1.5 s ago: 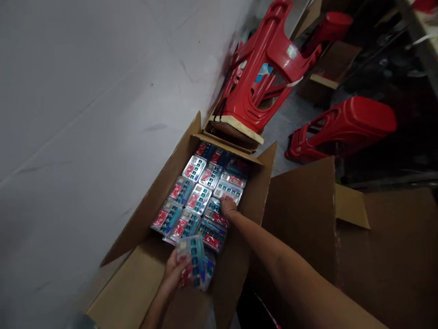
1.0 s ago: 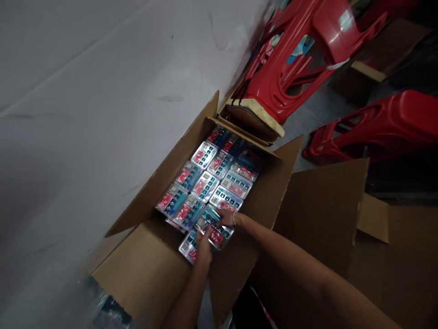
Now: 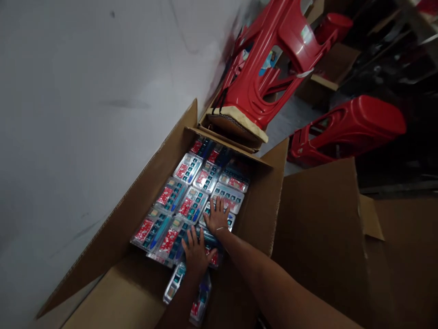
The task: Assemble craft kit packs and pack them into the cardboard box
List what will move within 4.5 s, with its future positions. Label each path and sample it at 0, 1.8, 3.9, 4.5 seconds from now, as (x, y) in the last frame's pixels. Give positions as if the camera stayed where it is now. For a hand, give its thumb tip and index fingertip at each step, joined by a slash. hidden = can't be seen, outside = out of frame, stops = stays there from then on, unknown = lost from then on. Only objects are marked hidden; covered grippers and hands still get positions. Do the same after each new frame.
large cardboard box of craft kits: (188, 228) (192, 232) (197, 198) (202, 196)
right hand: (204, 213)/(211, 199) (225, 198)/(230, 178) (216, 196)/(221, 188) (216, 197)/(221, 188)

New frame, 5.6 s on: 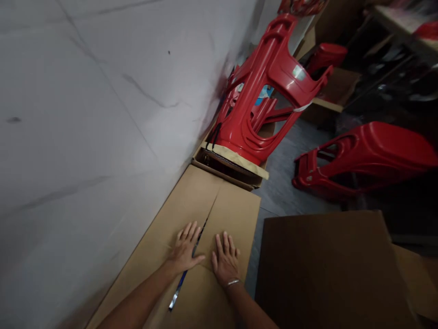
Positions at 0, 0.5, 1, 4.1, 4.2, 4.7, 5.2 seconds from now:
large cardboard box of craft kits: (193, 254) (190, 241) (175, 220) (175, 220) (175, 220) (175, 220) hidden
left hand: (202, 253)/(200, 226) (206, 243)/(199, 224) (210, 238)/(201, 220) unknown
right hand: (215, 250)/(216, 234) (212, 248)/(215, 231) (206, 309)/(214, 275) unknown

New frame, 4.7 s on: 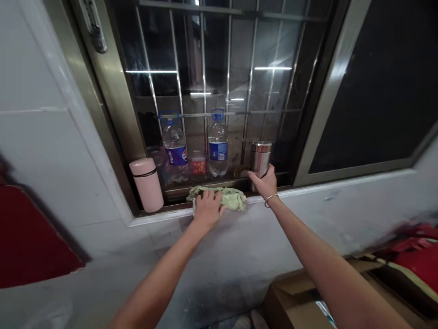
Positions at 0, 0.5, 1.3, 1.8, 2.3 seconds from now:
pink thermos bottle: (149, 191) (151, 186) (132, 234) (122, 253) (154, 225)
pink thermos lid: (142, 167) (144, 167) (121, 209) (112, 228) (145, 205)
metal-framed sliding window pane: (209, 73) (209, 73) (236, 63) (233, 64) (254, 80)
left hand: (224, 206)/(220, 193) (162, 185)/(130, 177) (138, 230)/(109, 219) (134, 252)/(104, 234) (166, 225)/(142, 209)
right hand: (250, 171)/(264, 163) (215, 175)/(217, 160) (95, 22)/(98, 5) (142, 25)/outside (187, 147)/(197, 125)

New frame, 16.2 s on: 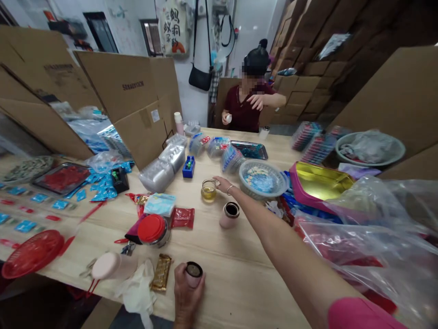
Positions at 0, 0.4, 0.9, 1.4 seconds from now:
small glass tea pitcher: (209, 191) (213, 191) (231, 182) (259, 219)
right hand: (218, 187)/(213, 182) (221, 188)/(223, 190) (239, 182)/(248, 189) (260, 212)/(271, 218)

